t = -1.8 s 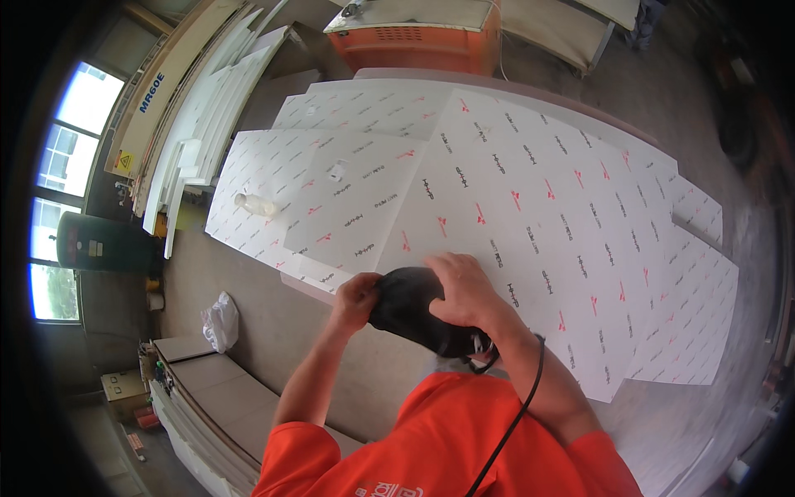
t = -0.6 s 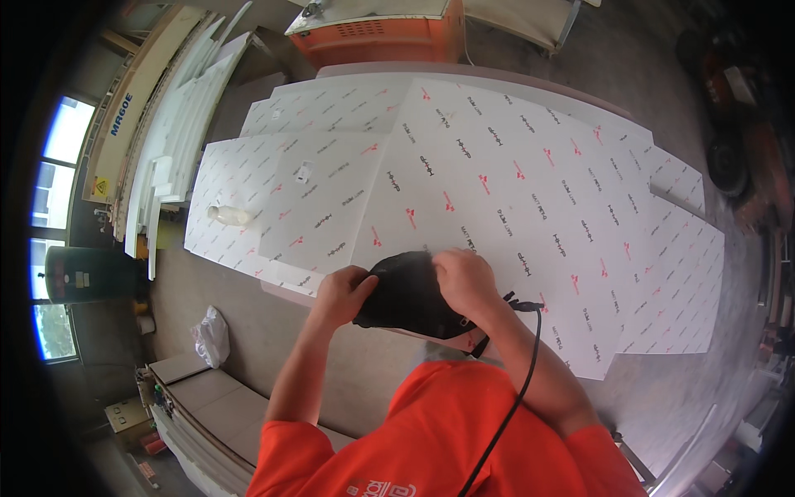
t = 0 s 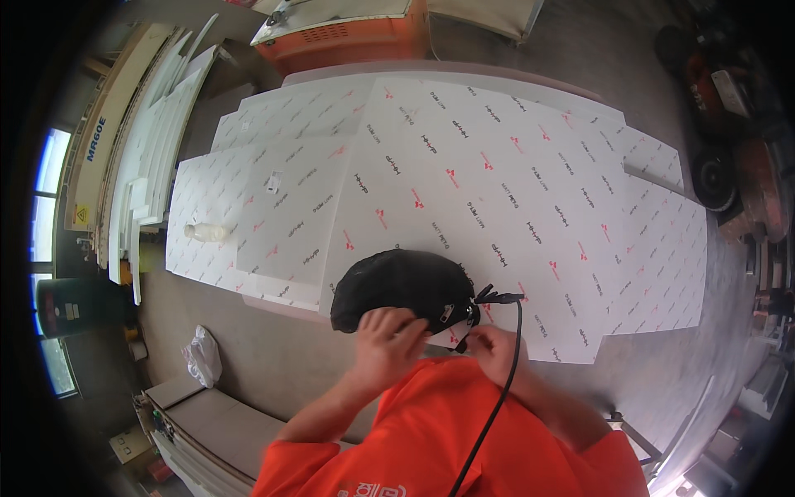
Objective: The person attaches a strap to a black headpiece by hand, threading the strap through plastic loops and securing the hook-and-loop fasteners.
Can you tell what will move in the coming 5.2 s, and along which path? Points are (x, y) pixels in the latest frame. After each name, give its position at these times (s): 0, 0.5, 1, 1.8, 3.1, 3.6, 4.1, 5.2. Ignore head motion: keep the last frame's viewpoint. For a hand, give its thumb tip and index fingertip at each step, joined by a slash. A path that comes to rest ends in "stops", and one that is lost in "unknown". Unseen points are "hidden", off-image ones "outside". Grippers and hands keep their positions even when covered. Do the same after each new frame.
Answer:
black zippered waist bag with strap: (402, 288) (402, 285) (410, 286) (419, 284) (411, 298) (396, 290) (401, 284) (400, 284)
left hand: (419, 332)/(419, 321) (436, 315)/(435, 311) (325, 330)/(323, 328) (381, 271)/(377, 264) (383, 270)/(386, 252) (348, 293)/(342, 283) (343, 297)/(338, 295) (328, 319)/(325, 312)
right hand: (471, 339)/(472, 327) (478, 291)/(476, 295) (495, 278)/(492, 280) (433, 321)/(434, 303) (408, 312)/(406, 291) (420, 292)/(418, 278) (411, 316)/(409, 303) (417, 344)/(416, 336)

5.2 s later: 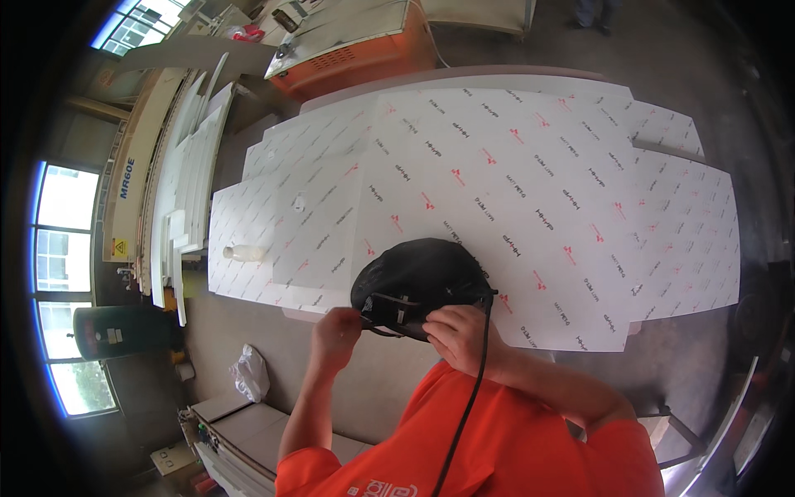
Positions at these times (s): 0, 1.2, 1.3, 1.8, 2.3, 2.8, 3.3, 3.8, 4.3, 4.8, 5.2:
black zippered waist bag with strap: (417, 285) (421, 279) (421, 278) (413, 286) (425, 287) (422, 286) (423, 284) (419, 282) (422, 287) (393, 288) (387, 294)
left hand: (354, 323)/(353, 316) (363, 319)/(363, 314) (360, 320)/(359, 315) (353, 328)/(349, 323) (432, 312)/(435, 302) (432, 303)/(431, 297) (434, 304)/(433, 298) (430, 302)/(429, 297) (405, 297)/(404, 292) (364, 282)/(360, 277) (365, 279)/(362, 275)
right hand: (433, 339)/(431, 331) (378, 311)/(394, 315) (394, 302)/(410, 311) (442, 303)/(460, 312) (494, 325)/(496, 322) (475, 295)/(474, 292) (487, 289)/(492, 289) (453, 304)/(460, 302) (479, 285)/(490, 289) (495, 319)/(492, 324) (537, 315)/(523, 305)

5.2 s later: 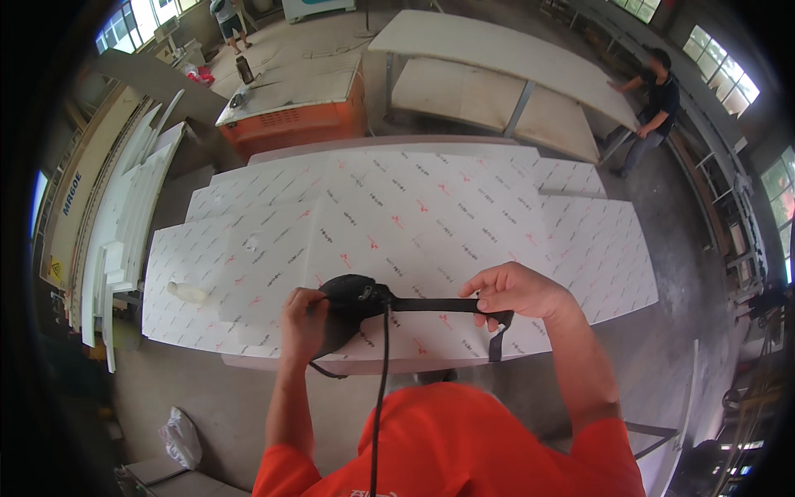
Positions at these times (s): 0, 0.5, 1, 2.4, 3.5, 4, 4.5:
black zippered waist bag with strap: (349, 308) (376, 347) (369, 348) (368, 335) stops
left hand: (323, 304)/(321, 300) (473, 381)/(476, 375) (502, 361)/(506, 344) (512, 387)/(510, 346) (495, 388)/(501, 364) (481, 390)/(483, 363) (482, 389)/(489, 357)
right hand: (480, 304)/(466, 302) (518, 318)/(495, 309) (538, 333)/(518, 330) (513, 380)/(515, 351) (523, 377)/(521, 379) (540, 385)/(528, 385) (531, 377)/(521, 380)

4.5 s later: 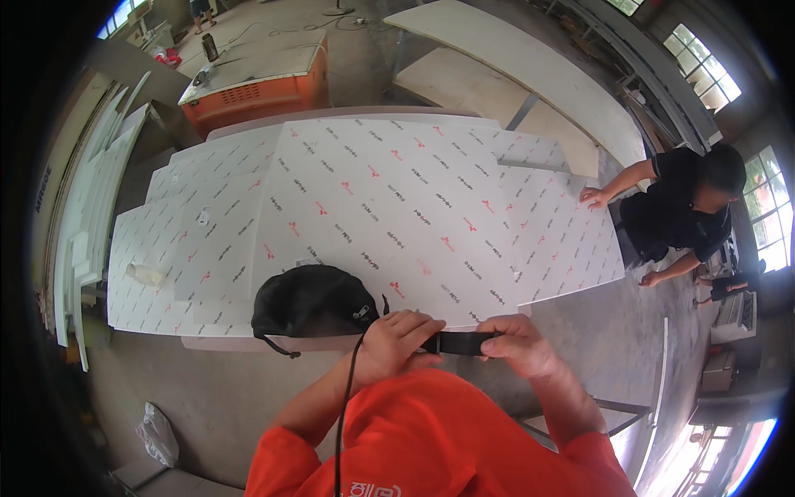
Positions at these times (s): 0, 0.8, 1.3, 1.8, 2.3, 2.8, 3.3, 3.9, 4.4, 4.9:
black zippered waist bag with strap: (313, 302) (311, 301) (304, 301) (273, 300) (324, 306) (321, 306) (333, 304) stops
left hand: (438, 361)/(442, 325) (419, 351)/(416, 324) (380, 329)/(388, 299) (323, 325)/(335, 302) (300, 355)/(292, 349) (366, 359)/(378, 363) (394, 363)/(399, 363) (393, 369)/(398, 362) (406, 387)/(405, 358) (403, 386)/(391, 358)
right hand: (489, 348)/(479, 350) (491, 333)/(493, 344) (495, 325)/(501, 339) (478, 291)/(484, 301) (499, 287)/(493, 291) (422, 381)/(420, 357) (433, 366)/(424, 354) (436, 358)/(426, 356) (429, 363)/(419, 360) (419, 368)/(411, 360)

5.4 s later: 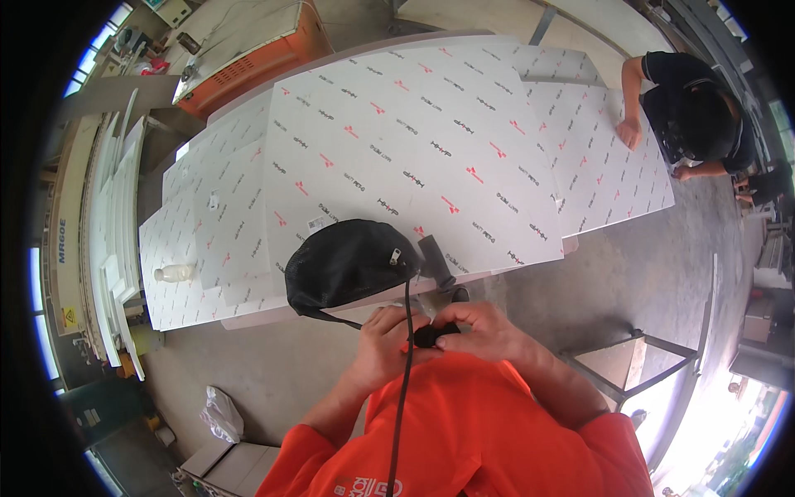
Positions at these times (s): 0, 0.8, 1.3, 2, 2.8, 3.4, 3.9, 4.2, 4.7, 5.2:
left hand: (435, 353)/(425, 321) (431, 359)/(423, 323) (431, 358)/(423, 325) (425, 354)/(405, 315) (428, 355)/(415, 319) (437, 362)/(431, 327) (437, 358)/(425, 323) (439, 373)/(429, 339) (433, 363)/(421, 339) (421, 357)/(421, 333)
right hand: (443, 341)/(436, 330) (435, 349)/(437, 344) (433, 346)/(441, 345) (450, 341)/(445, 340) (451, 333)/(453, 339) (451, 349)/(452, 346) (443, 347)/(444, 338) (448, 362)/(452, 358) (449, 364)/(449, 363) (447, 349)/(449, 344)

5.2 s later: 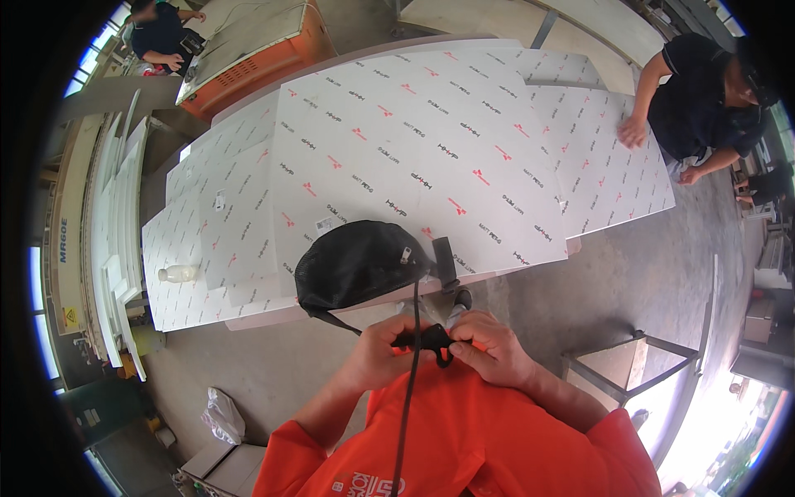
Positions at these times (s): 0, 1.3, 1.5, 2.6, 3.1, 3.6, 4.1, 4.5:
black zippered waist bag with strap: (359, 265) (358, 266) (359, 264) (323, 232) stops
left hand: (430, 356)/(430, 332) (399, 315)/(406, 314) (406, 321)/(412, 316) (348, 319)/(349, 308) (344, 319)/(346, 315) (336, 327)/(342, 323) (352, 277)/(353, 282) (352, 282)/(352, 286)
right hand: (456, 348)/(457, 343) (452, 300)/(454, 282) (447, 329)/(452, 309) (360, 321)/(367, 309) (364, 332)/(356, 328) (401, 317)/(392, 310) (369, 323)/(373, 312) (355, 326)/(360, 321)

